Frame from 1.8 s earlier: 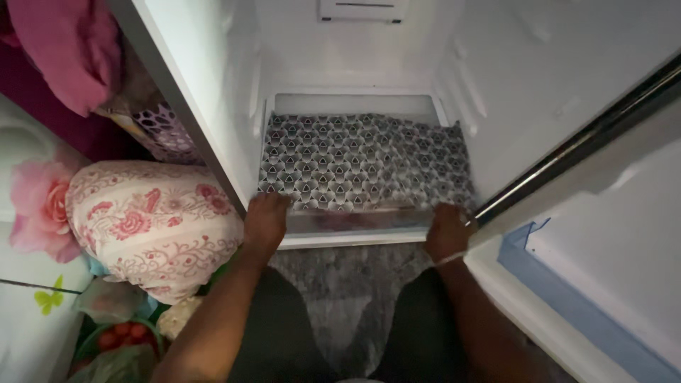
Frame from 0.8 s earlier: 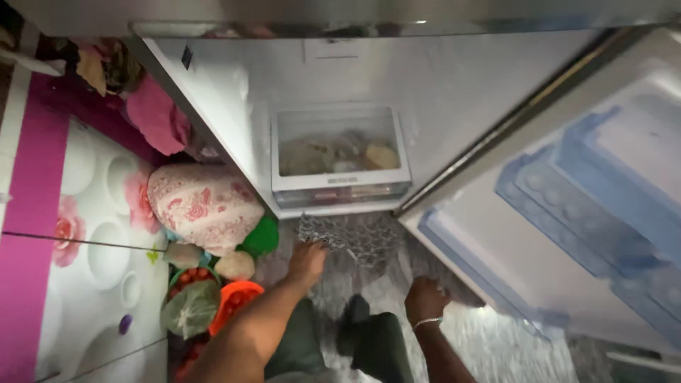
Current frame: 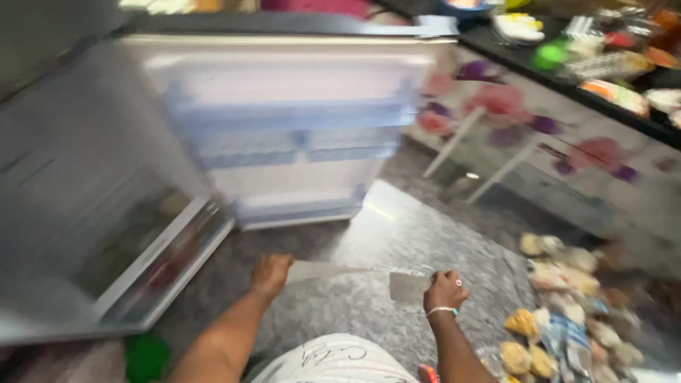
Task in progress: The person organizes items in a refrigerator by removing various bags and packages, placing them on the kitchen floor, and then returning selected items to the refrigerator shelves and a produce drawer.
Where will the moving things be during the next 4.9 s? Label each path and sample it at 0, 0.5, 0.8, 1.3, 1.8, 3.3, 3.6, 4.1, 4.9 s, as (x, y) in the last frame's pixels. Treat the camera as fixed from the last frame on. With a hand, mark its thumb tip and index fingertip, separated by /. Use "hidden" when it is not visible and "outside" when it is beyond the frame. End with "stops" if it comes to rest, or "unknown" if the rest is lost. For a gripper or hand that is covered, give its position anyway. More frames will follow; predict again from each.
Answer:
patterned shelf liner with white backing: (356, 276) (478, 261) (502, 235) (584, 234) (634, 208) (660, 166) outside (668, 167) (669, 159)
left hand: (291, 262)/(294, 261) (428, 211)/(428, 209) (460, 178)/(458, 179) (535, 218)/(546, 211) (620, 205)/(611, 207) (647, 125)/(646, 127) outside (656, 132)/(656, 131) (672, 131)/(666, 134)
right hand: (437, 286)/(434, 280) (546, 308)/(555, 308) (570, 289)/(575, 290) (614, 217)/(612, 218) outside outside outside outside outside

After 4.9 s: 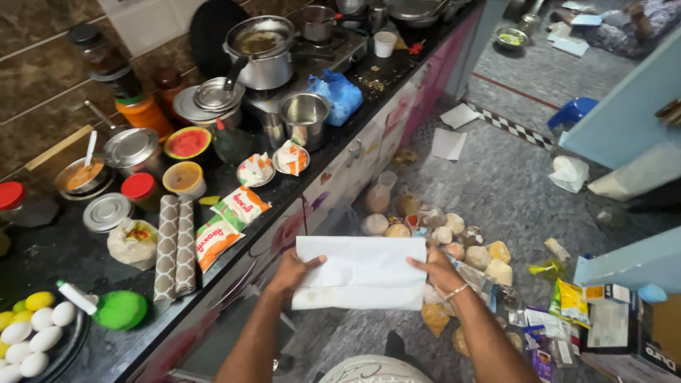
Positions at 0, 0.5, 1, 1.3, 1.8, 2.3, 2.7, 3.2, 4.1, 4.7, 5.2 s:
patterned shelf liner with white backing: (360, 273) (373, 268) (371, 299) (389, 276) (492, 116) hidden hidden hidden hidden hidden hidden
left hand: (325, 259)/(322, 252) (302, 258)/(317, 245) (382, 290)/(377, 275) (374, 288)/(371, 278) (342, 268)/(336, 274) (321, 351)/(321, 356) outside outside outside outside outside
right hand: (407, 258)/(410, 245) (424, 269)/(423, 264) (409, 259)/(400, 246) (421, 258)/(420, 256) (507, 117)/(514, 119) (391, 227)/(391, 225) (356, 342)/(365, 336) outside outside outside outside

